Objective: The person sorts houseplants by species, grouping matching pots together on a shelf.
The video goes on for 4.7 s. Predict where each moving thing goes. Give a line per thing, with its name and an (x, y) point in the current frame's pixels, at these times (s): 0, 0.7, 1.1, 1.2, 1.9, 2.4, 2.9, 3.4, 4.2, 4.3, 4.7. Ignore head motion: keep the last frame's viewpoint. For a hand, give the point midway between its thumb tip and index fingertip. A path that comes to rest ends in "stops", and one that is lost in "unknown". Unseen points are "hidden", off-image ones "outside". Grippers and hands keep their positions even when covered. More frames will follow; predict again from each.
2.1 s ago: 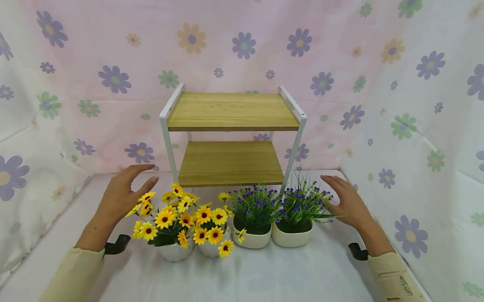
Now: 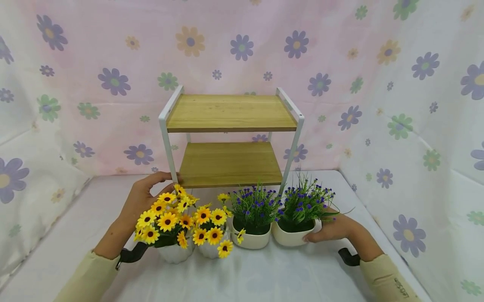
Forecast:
purple flowers in cream oval pot: (298, 219) (314, 198) (317, 189) (318, 183) (300, 113) (282, 85) (274, 79) stops
right hand: (294, 220) (312, 203) (314, 192) (316, 187) (297, 123) (279, 102) (274, 96) (272, 90) (289, 108) (290, 113) (299, 140)

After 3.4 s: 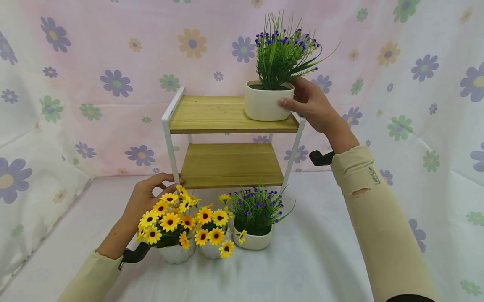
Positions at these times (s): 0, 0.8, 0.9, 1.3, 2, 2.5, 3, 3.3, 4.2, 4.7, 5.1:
purple flowers in cream oval pot: (254, 222) (254, 222) (254, 222) (254, 222) (254, 222) (254, 222) (256, 222) (255, 222) (263, 210) (266, 197) (261, 175)
right hand: (274, 91) (290, 108) (291, 113) (301, 140) (293, 190) (276, 225) (253, 221) (251, 221) (262, 209) (269, 197) (267, 175)

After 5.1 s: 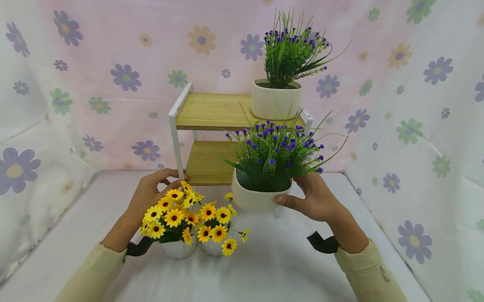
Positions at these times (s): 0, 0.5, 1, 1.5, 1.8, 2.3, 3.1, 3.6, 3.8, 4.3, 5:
purple flowers in cream oval pot: (265, 174) (248, 120) (222, 86) (207, 79) (206, 75) stops
right hand: (272, 174) (257, 127) (227, 97) (217, 88) (216, 82) (214, 91) (239, 122) (252, 179) (244, 198) (221, 230) (208, 235)

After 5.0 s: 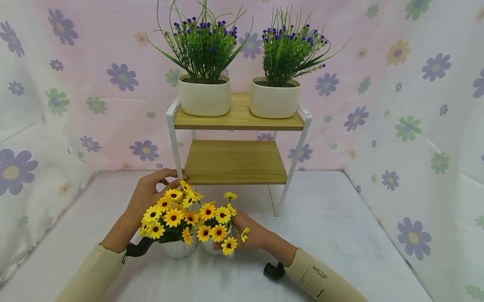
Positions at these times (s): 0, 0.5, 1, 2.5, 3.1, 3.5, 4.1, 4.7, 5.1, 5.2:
yellow daisies in white ribbed pot: (216, 226) (223, 218) (242, 187) (265, 150) stops
right hand: (208, 235) (215, 221) (232, 193) (260, 142) (251, 168) (221, 191) (196, 218) (172, 229) stops

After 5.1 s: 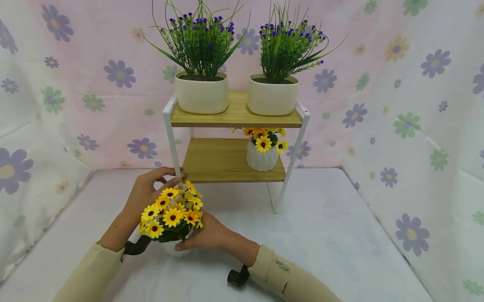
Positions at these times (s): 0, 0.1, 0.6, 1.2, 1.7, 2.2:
fuller yellow daisies in white ribbed pot: (175, 222) (176, 222) (185, 212) (199, 180) (206, 156) hidden
right hand: (170, 227) (171, 227) (182, 220) (197, 194) (204, 165) unknown

